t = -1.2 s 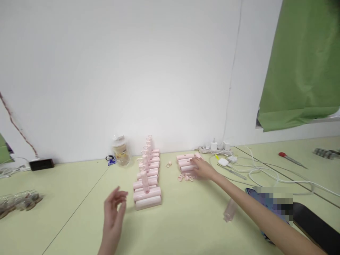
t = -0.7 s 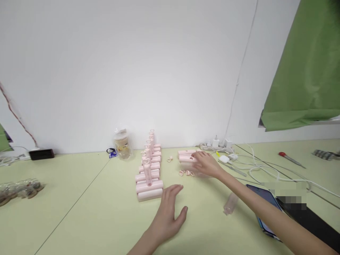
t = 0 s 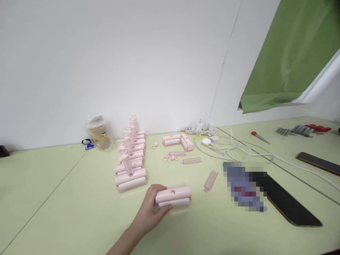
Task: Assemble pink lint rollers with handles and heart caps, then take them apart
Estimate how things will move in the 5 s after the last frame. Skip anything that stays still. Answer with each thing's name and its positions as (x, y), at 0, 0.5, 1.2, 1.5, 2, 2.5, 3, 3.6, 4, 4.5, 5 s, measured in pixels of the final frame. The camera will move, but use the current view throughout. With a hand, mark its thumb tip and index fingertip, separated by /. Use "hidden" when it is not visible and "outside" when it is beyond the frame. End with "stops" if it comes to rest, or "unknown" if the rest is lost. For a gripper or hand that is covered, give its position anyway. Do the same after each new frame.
pink lint roller head: (174, 198) (175, 196) (176, 201) (174, 202) (173, 202) (173, 202) (173, 201) (173, 201) (179, 208) (178, 205) (175, 200)
translucent pink handle: (211, 181) (211, 181) (191, 171) (185, 183) (184, 190) (184, 182) (185, 183) (178, 185) (179, 187) (177, 186) (174, 186)
left hand: (169, 204)/(167, 191) (168, 205)/(168, 191) (169, 205)/(172, 196) (170, 206)/(172, 197) (170, 206)/(171, 196) (170, 205)/(172, 196) (170, 206)/(172, 196) (169, 207)/(173, 196) (193, 190)/(193, 182) (190, 186)/(182, 193) (179, 212)/(177, 194)

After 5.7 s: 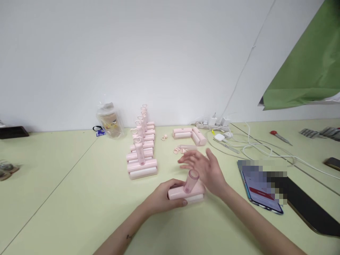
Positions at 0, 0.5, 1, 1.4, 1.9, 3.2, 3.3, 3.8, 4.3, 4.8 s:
pink lint roller head: (186, 194) (189, 195) (191, 198) (194, 200) (193, 199) (192, 202) (191, 202) (191, 199) (189, 198) (147, 188)
translucent pink handle: (191, 181) (190, 183) (193, 180) (192, 183) (195, 186) (195, 189) (194, 189) (192, 188) (190, 187) (144, 176)
pink heart cap: (184, 151) (182, 149) (184, 150) (195, 169) (194, 171) (200, 171) (200, 173) (197, 168) (196, 176) (141, 163)
left hand: (186, 204)/(186, 186) (192, 195)/(186, 167) (206, 181)/(193, 186) (211, 188)/(195, 187) (188, 175)/(191, 191) (187, 171)/(190, 187) (190, 174)/(191, 188) (195, 168)/(191, 180) (204, 207)/(200, 182) (137, 194)/(133, 172)
right hand: (194, 152)/(183, 160) (180, 151)/(180, 148) (182, 151)/(183, 152) (193, 175)/(187, 168) (193, 176)/(189, 175) (188, 174)/(181, 178) (186, 175)/(177, 183) (184, 177)/(173, 178) (197, 198)/(189, 170) (159, 196)/(158, 166)

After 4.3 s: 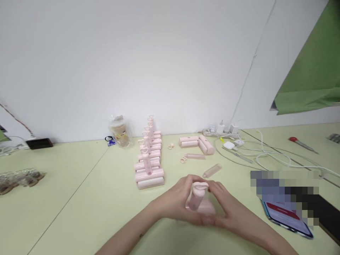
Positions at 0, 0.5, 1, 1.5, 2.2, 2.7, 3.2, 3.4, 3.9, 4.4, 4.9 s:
pink lint roller head: (196, 210) (154, 199) (145, 186) stops
pink lint roller head: (206, 145) (206, 145) (206, 145) (206, 143) (199, 208) (199, 205) (199, 207) stops
translucent pink handle: (195, 199) (151, 186) (141, 172) stops
translucent pink handle: (212, 171) (212, 171) (212, 171) (212, 171) (212, 171) (214, 169) (209, 191) (208, 192) (199, 197) (198, 194) (202, 192)
pink heart cap: (200, 188) (148, 173) (137, 159) stops
left hand: (210, 221)/(207, 194) (144, 204)/(141, 182) (142, 192)/(132, 165) (133, 187)/(122, 171) (191, 218)/(187, 193) (192, 216)/(189, 197) (194, 219)/(191, 198) stops
right hand: (204, 211)/(196, 181) (166, 207)/(164, 175) (152, 197)/(159, 162) (202, 143)/(204, 139) (211, 219)/(196, 195) (212, 175)/(209, 171) (216, 193)/(209, 193) (216, 194)/(207, 195) (208, 192)/(210, 202) (194, 195)/(190, 188) (178, 166)/(179, 162)

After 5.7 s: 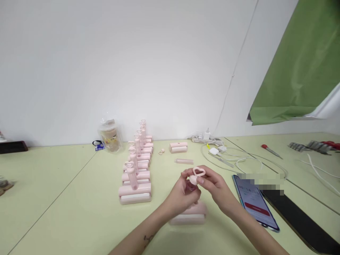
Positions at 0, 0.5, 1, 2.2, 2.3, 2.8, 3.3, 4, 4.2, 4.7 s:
pink lint roller head: (135, 193) (135, 193) (135, 193) (135, 193) (135, 193) (135, 193) (132, 201) (126, 213) stops
pink lint roller head: (189, 213) (189, 212) (188, 211) (189, 215) (189, 216) (186, 220) hidden hidden hidden hidden
pink lint roller head: (178, 147) (178, 147) (178, 147) (178, 147) (178, 147) (178, 147) (178, 149) (183, 169) (190, 203) (191, 210)
translucent pink handle: (133, 179) (133, 179) (133, 179) (133, 179) (133, 179) (133, 179) (129, 186) (123, 197) stops
translucent pink handle: (191, 189) (188, 191) (194, 197) (192, 202) (192, 202) (185, 203) hidden hidden hidden hidden
pink heart cap: (130, 166) (130, 166) (130, 166) (130, 166) (130, 166) (130, 166) (125, 172) (118, 181) stops
pink heart cap: (197, 175) (193, 179) (195, 177) (194, 184) (194, 185) (187, 186) hidden hidden hidden hidden
left hand: (202, 194)/(197, 181) (201, 198)/(199, 190) (198, 176)/(197, 188) (184, 176)/(195, 199) (185, 177)/(195, 200) (177, 240)/(182, 216) unknown
right hand: (193, 176)/(188, 175) (188, 182)/(183, 181) (190, 181)/(180, 185) (189, 191)/(183, 184) (187, 190)/(183, 188) (200, 173)/(193, 166) (176, 146)/(176, 142) (187, 173)/(183, 162) (201, 213)/(190, 198) (186, 165)/(185, 161)

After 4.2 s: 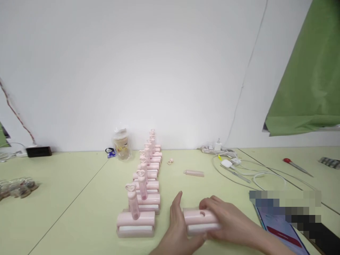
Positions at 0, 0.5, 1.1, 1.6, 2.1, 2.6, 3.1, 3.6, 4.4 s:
pink lint roller head: (202, 220) (203, 227) (202, 227) (203, 227) (205, 229) (202, 226) (204, 228) (205, 234) (200, 227)
translucent pink handle: (194, 173) (193, 174) (210, 207) (206, 205) (207, 205) (205, 203) (205, 208) (204, 213) (205, 215)
left hand: (201, 241)/(181, 197) (199, 243)/(191, 214) (200, 242)/(192, 215) (200, 244)/(191, 214) (208, 231)/(205, 213) (208, 228)/(201, 225) (205, 231)/(201, 220) (209, 238)/(203, 225) (211, 237)/(207, 224)
right hand: (215, 234)/(202, 214) (197, 177)/(196, 173) (213, 203)/(212, 204) (208, 211)/(206, 210) (195, 211)/(203, 213) (193, 194)/(206, 210) (197, 197)/(200, 210) (197, 201)/(208, 222) (166, 163)/(165, 160)

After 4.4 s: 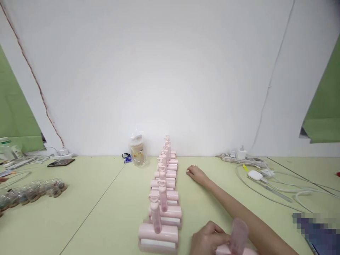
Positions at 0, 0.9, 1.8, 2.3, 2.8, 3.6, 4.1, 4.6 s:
pink lint roller head: (234, 251) outside outside outside outside outside outside outside
translucent pink handle: (239, 237) (242, 238) (246, 242) hidden hidden hidden hidden (243, 247)
pink heart cap: (188, 171) (245, 217) (244, 214) (246, 216) (243, 218) (253, 222) (249, 223) (247, 223)
left hand: outside/(240, 247) (257, 244)/(252, 228) (253, 224)/(248, 236) (246, 220)/(245, 230) (245, 221)/(245, 227) (242, 212)/(248, 237) (241, 213)/(245, 241) (224, 206)/(256, 252)
right hand: (183, 170)/(182, 167) (236, 216)/(229, 218) (237, 214)/(228, 219) (237, 219)/(227, 222) (238, 225)/(224, 218) (227, 220)/(211, 216) (235, 234)/(218, 232) (247, 218)/(225, 208)

